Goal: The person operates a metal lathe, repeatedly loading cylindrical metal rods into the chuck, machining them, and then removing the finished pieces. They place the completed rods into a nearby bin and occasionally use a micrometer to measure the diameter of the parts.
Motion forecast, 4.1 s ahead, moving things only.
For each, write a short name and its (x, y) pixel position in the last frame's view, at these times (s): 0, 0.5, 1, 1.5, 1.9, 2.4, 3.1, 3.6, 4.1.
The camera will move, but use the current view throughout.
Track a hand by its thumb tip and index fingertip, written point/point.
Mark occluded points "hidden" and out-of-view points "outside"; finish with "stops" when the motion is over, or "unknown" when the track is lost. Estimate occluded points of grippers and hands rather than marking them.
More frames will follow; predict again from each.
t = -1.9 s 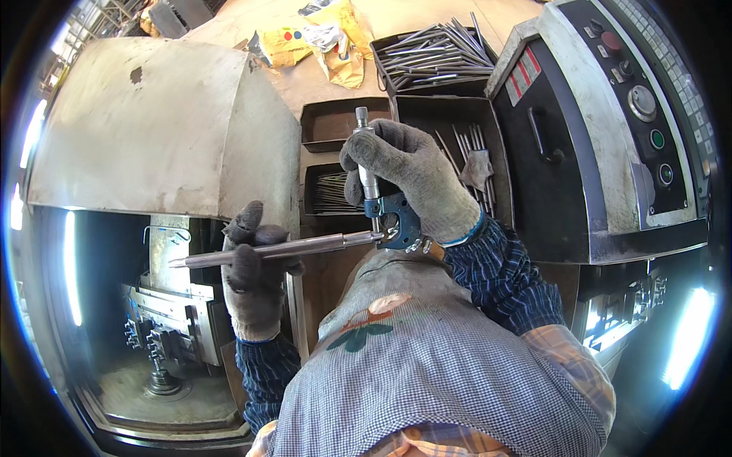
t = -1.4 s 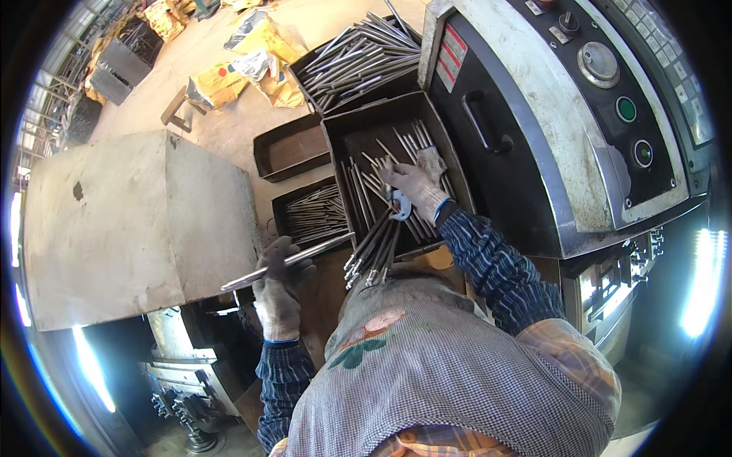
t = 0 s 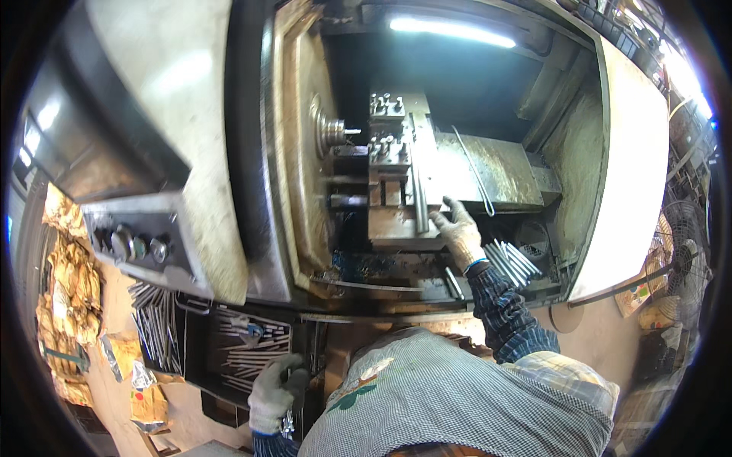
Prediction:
steel rod: (419, 192) (436, 178) (498, 211) (477, 216) (429, 152) (380, 137) (365, 134) (346, 129) (350, 133)
steel rod: (351, 131) (351, 131) (403, 120) (456, 111) (404, 56) hidden hidden hidden hidden
left hand: (303, 377)/(298, 361) (411, 142)/(407, 134) (344, 139)/(339, 138) (460, 119)/(465, 115) (422, 33)/outside (137, 310)/(134, 283) (129, 259)/(118, 247) (142, 257)/(126, 246) (174, 289)/(151, 252)
right hand: (431, 216)/(444, 200) (439, 197)/(431, 199) (499, 239)/(489, 241) (490, 244)/(481, 252) (451, 173)/(453, 185) (401, 138)/(412, 144) (378, 138)/(385, 136) (343, 138)/(351, 134) (356, 165)/(352, 153)

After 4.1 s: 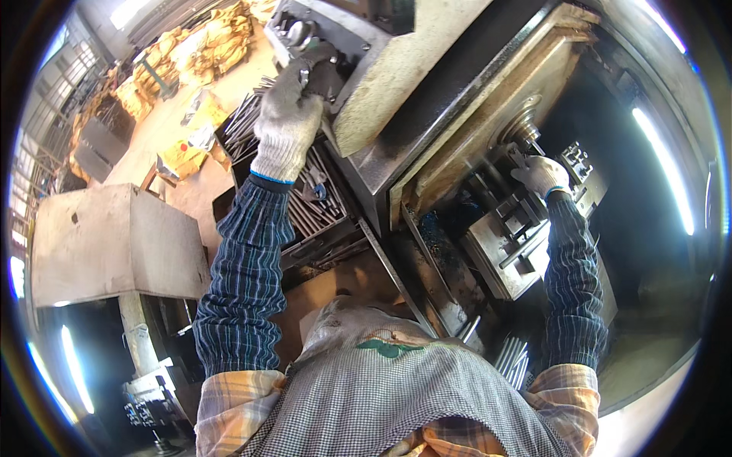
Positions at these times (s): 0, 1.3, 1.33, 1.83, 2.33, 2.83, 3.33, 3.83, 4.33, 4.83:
steel rod: hidden (156, 389) (156, 391) (172, 351) (181, 342) (165, 359) (140, 410) (155, 424) (159, 424) (164, 440)
steel rod: hidden (151, 435) (151, 435) (151, 435) (123, 419) (90, 395) outside outside hidden hidden
left hand: (305, 96)/(316, 57) (116, 394)/(117, 371) (116, 396)/(117, 374) (125, 394)/(131, 397) (169, 430)/(171, 427) (100, 372)/(95, 372) unknown
right hand: (517, 173)/(523, 162) (199, 379)/(190, 371) (198, 383)/(194, 376) (178, 336)/(186, 334) (184, 325)/(194, 322) (171, 338)/(176, 343) (138, 396)/(141, 384) (153, 414)/(154, 407) (157, 412)/(154, 405) (173, 436)/(170, 431)

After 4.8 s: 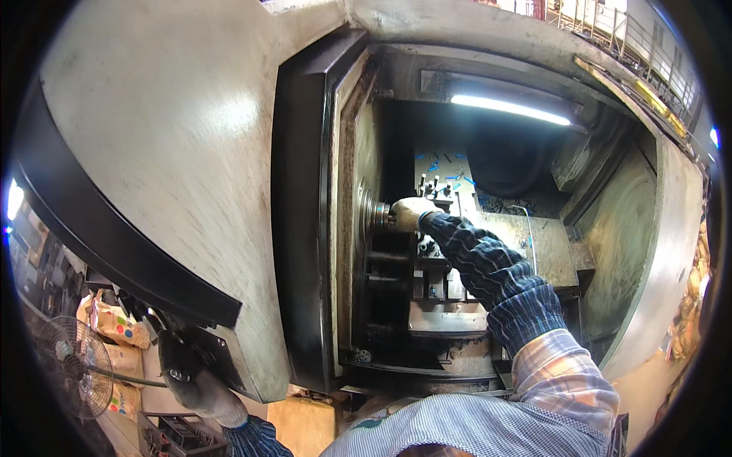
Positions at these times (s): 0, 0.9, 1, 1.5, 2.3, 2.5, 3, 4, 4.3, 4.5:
left hand: (177, 359)/(165, 334) (223, 368)/(206, 346) (223, 363)/(208, 346) (213, 371)/(194, 344) outside outside outside outside outside outside
right hand: (393, 226)/(400, 219) (400, 213)/(395, 188) (394, 224)/(403, 215) (428, 335)/(433, 310) outside unknown

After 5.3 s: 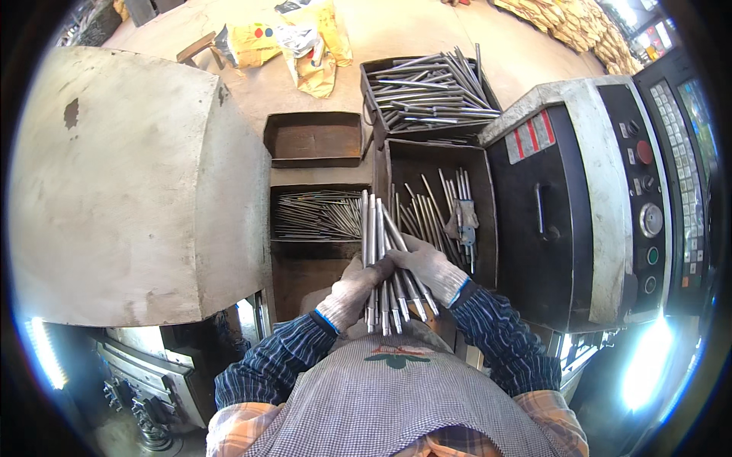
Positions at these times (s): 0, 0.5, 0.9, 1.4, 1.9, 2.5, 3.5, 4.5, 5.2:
bunch of machined steel rods: (385, 263) (334, 207) (334, 207) hidden hidden hidden hidden hidden hidden
steel rod: hidden hidden hidden hidden hidden hidden hidden (579, 402) (561, 412)
left hand: (393, 261)/(387, 256) (301, 222)/(300, 229) (358, 231)/(350, 221) (416, 255)/(427, 249) (417, 253)/(420, 250) (414, 243)/(413, 240) (456, 244)/(459, 229) (583, 408)/(583, 406) (620, 396)/(616, 394)
right hand: (390, 253)/(390, 247) (330, 216)/(344, 193) (439, 278)/(440, 266) (468, 355)/(469, 348) (462, 388)/(462, 381) (510, 386)/(510, 374) (547, 389)/(547, 378) (552, 426)/(544, 407) (549, 430)/(532, 417)

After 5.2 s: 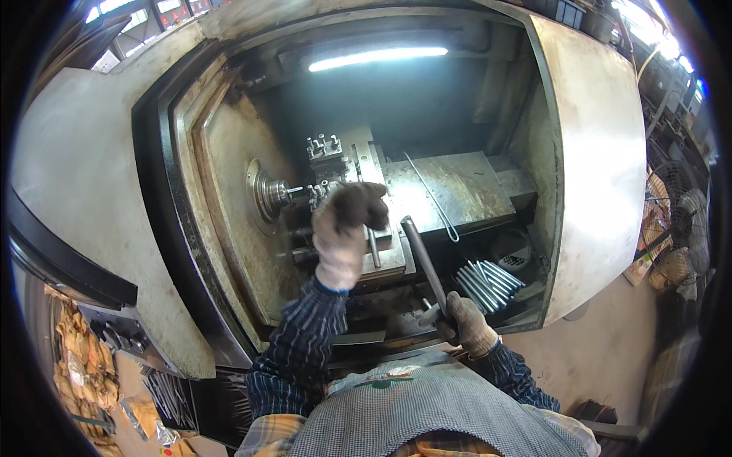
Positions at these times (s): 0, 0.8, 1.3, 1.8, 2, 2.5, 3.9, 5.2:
steel rod: (294, 190) (332, 181) (357, 177) (353, 130) (211, 258) (146, 426) (155, 371) outside
steel rod: (427, 268) (450, 268) (420, 260) (403, 225) (353, 190) (322, 188) (292, 192) hidden
left hand: (357, 193)/(368, 187) (290, 193)/(288, 189) (367, 179)/(371, 178) (385, 130)/(377, 103) (230, 253)/(243, 229) (130, 395)/(123, 383) (154, 354)/(140, 348) outside
right hand: (453, 296)/(428, 324) (474, 301)/(455, 316) (438, 291)/(442, 287) (426, 254)/(424, 259) (382, 211)/(388, 214) (344, 182)/(356, 182) (294, 208)/(292, 181) (273, 223)/(266, 194)

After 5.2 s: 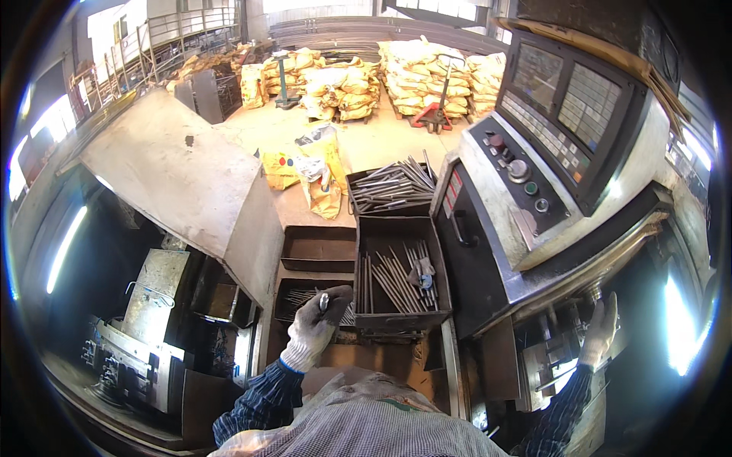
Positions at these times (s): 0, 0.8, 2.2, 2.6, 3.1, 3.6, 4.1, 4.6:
steel rod: (321, 304) (177, 408) (208, 332) (194, 314) (117, 345) (118, 364) (122, 372) (118, 388)
steel rod: hidden (86, 384) hidden (104, 297) hidden hidden hidden hidden
left hand: (342, 305)/(345, 292) (165, 394)/(170, 377) (124, 379)/(121, 382) (108, 285)/(103, 277) unknown
right hand: (602, 304)/(615, 293) (246, 357)/(231, 338) (225, 329)/(232, 331) (214, 320)/(218, 325) (129, 335)/(137, 334) (120, 351)/(121, 346) (124, 354)/(124, 350) (122, 392)/(121, 381)

